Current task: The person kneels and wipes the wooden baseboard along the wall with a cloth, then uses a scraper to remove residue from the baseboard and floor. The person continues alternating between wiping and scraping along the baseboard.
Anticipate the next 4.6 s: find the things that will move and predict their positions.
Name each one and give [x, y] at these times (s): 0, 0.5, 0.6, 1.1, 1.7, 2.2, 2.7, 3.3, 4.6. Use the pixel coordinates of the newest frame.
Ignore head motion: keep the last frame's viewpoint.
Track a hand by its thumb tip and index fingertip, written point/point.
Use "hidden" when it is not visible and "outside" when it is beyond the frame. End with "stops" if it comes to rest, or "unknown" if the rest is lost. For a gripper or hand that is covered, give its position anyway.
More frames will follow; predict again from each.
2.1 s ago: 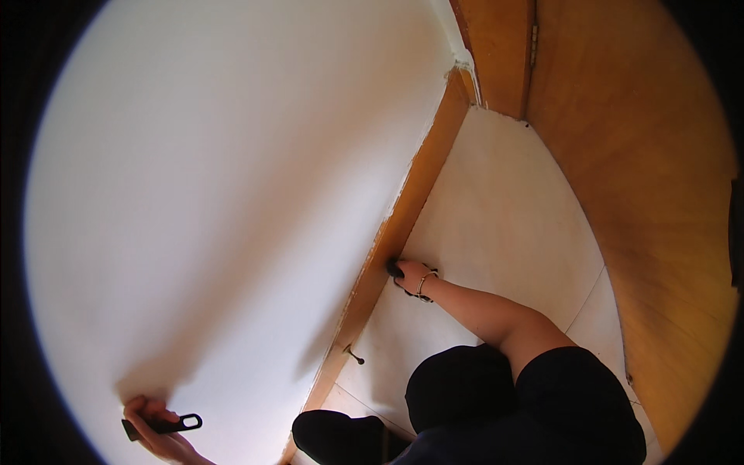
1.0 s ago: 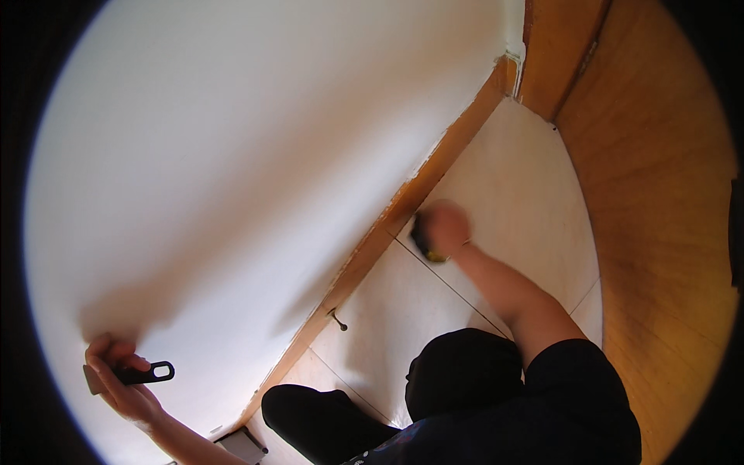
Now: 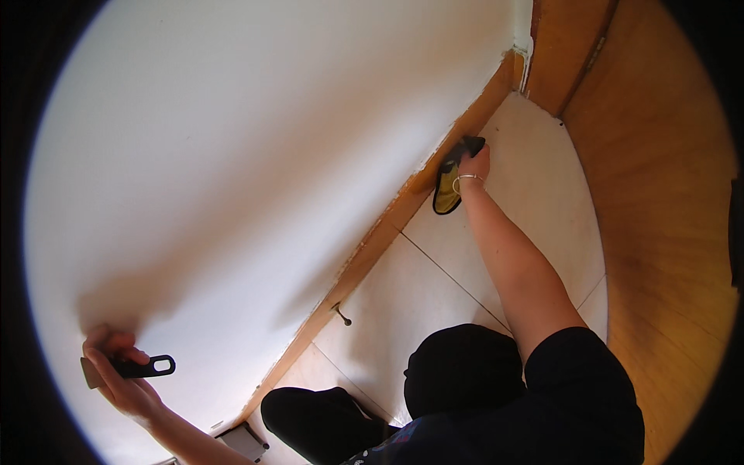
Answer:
yellow and dark gray cloth: [451, 174] [408, 243] [468, 216] [543, 170] [479, 178] [473, 167] [424, 234] [403, 267] [413, 225]
black-handled metal scraper: [128, 369] [128, 365] [127, 365] [140, 369] [140, 365] [135, 377] [145, 364] [215, 403] [226, 388]
left hand: [86, 350]/[102, 328] [87, 346]/[103, 326] [86, 346]/[101, 325] [82, 348]/[104, 334] [79, 341]/[105, 332] [90, 354]/[102, 341] [106, 357]/[111, 319] [197, 392]/[205, 374] [209, 374]/[218, 358]
right hand: [461, 155]/[471, 146] [413, 231]/[421, 213] [482, 196]/[495, 182] [554, 160]/[559, 143] [484, 173]/[476, 162] [475, 171]/[474, 161] [433, 226]/[432, 213] [408, 266]/[402, 255] [407, 199]/[420, 190]

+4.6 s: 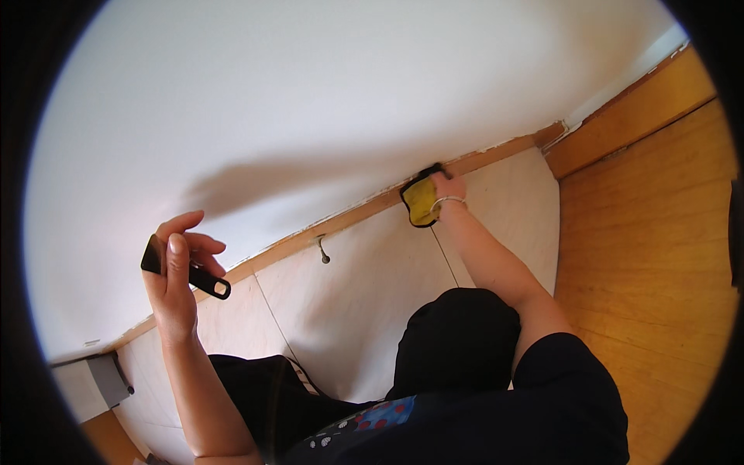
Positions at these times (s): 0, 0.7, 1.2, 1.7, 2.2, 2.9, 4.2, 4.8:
yellow and dark gray cloth: [421, 195] [416, 193] [377, 225] [393, 227] [430, 254] [396, 333] [337, 376] [329, 334]
black-handled metal scraper: [186, 271] [163, 282] hidden hidden hidden [250, 410] outside [190, 463]
left hand: [175, 232]/[197, 216] [143, 246]/[168, 226] [206, 230]/[217, 215] [189, 323]/[202, 322] [328, 429]/[336, 414] [236, 387]/[268, 389] outside/[258, 459] [150, 460]/[196, 440]
right hand: [432, 171]/[439, 171] [427, 169]/[437, 175] [357, 204]/[361, 201] [362, 211]/[371, 212] [427, 240]/[440, 230] [382, 345]/[407, 309] [333, 382]/[352, 366] [324, 352]/[333, 333]

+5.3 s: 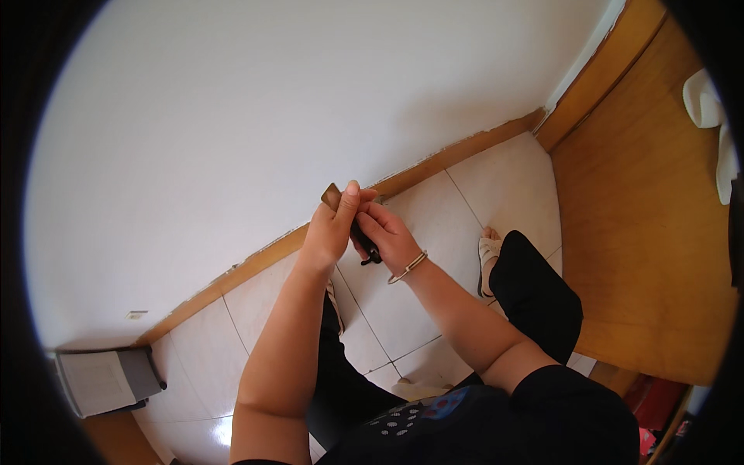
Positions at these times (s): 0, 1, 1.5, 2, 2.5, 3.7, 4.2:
yellow and dark gray cloth: [400, 246] [400, 178] stops
black-handled metal scraper: [352, 226] [426, 180] [423, 183] [423, 180] [423, 179] [435, 167] [428, 175]
left hand: [354, 182]/[373, 202] [424, 261]/[422, 234] [417, 251]/[415, 229] unknown
right hand: [362, 213]/[346, 215] [423, 179]/[428, 175] [423, 184]/[427, 177] [418, 182]/[423, 179] [419, 181]/[426, 175] [430, 168]/[440, 161] [423, 171]/[431, 166]

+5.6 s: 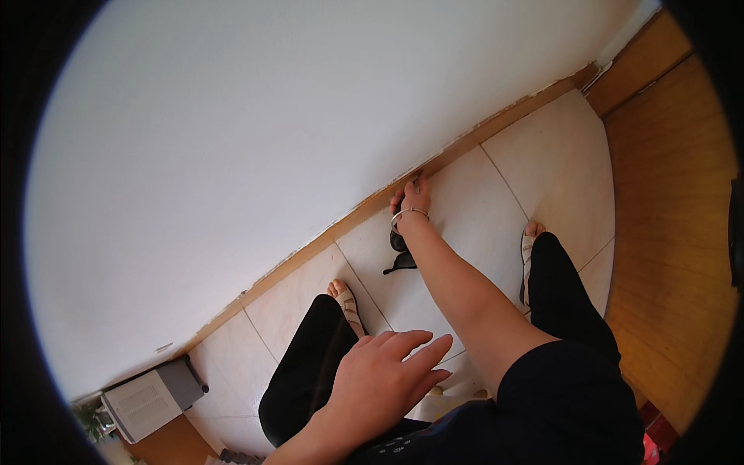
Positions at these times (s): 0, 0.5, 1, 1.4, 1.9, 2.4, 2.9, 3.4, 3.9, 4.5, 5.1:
black-handled metal scraper: [412, 186] [414, 185] [412, 187] [419, 196] [403, 201] [401, 194] [409, 193] [458, 164] [445, 171] [441, 171] [387, 234]
left hand: [443, 372]/[446, 340] [444, 374]/[449, 342] [439, 376]/[445, 345] [429, 379]/[436, 345] [432, 376]/[438, 345] [443, 388]/[451, 358] [437, 384]/[443, 354] [441, 382]/[447, 352] [436, 370]/[442, 339] [431, 367]/[433, 337] [360, 313]/[338, 277]
right hand: [408, 182]/[418, 176] [411, 182]/[418, 176] [414, 181]/[414, 176] [423, 185]/[423, 180] [405, 189]/[414, 183] [394, 189]/[409, 180] [400, 192]/[420, 177] [456, 161]/[461, 154] [443, 166]/[449, 159] [438, 165]/[448, 158] [389, 225]/[384, 213]

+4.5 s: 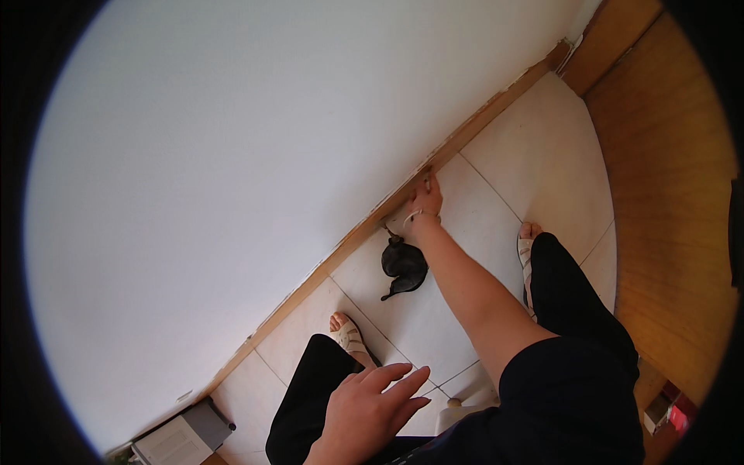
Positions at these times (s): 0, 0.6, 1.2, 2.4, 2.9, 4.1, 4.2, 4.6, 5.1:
yellow and dark gray cloth: [403, 266] [403, 266] [407, 254] [454, 170] [428, 201] [439, 184] [440, 184] [447, 180] [431, 185]
black-handled metal scraper: [425, 186] [373, 270] [300, 397] [271, 383] hidden [284, 390] [287, 392] [287, 386] [297, 389]
left hand: [424, 407]/[423, 380] [349, 362]/[323, 330] [271, 395]/[296, 362] [249, 381]/[277, 352] unknown
right hand: [421, 181]/[431, 171] [373, 261]/[367, 248] [402, 285]/[400, 268] [458, 150]/[459, 144] [434, 181]/[439, 174] [441, 163]/[449, 157] [429, 175]/[441, 168] [437, 168]/[449, 159] [422, 180]/[430, 172]

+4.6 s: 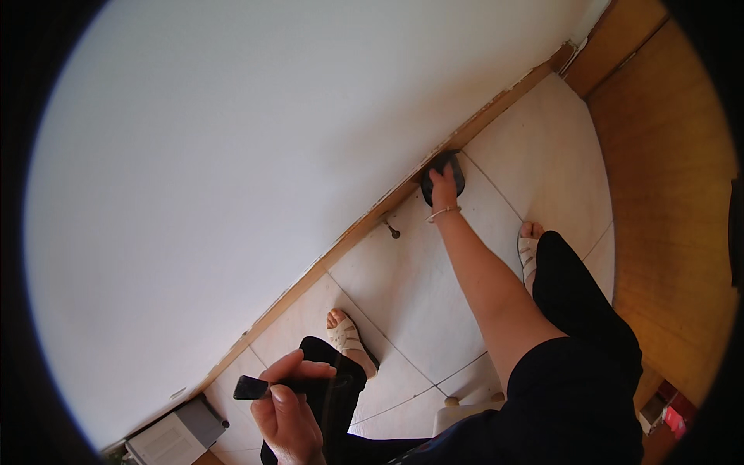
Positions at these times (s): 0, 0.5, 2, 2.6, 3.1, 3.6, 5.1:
yellow and dark gray cloth: [442, 178] [426, 183] [425, 187] [429, 183] [438, 180] [440, 179] [425, 184]
black-handled metal scraper: [285, 387] [296, 390] [310, 384] [314, 379] [323, 391] [319, 386] [316, 379]
left hand: [271, 384]/[296, 353] [282, 388]/[306, 353] [300, 381]/[318, 347] [305, 377]/[323, 344] [315, 388]/[332, 353] [310, 384]/[328, 349] [310, 377]/[319, 339]
right hand: [432, 167]/[444, 157] [417, 178]/[425, 170] [414, 187]/[423, 177] [414, 184]/[428, 171] [422, 178]/[434, 169] [436, 163]/[442, 161] [426, 167]/[430, 160]

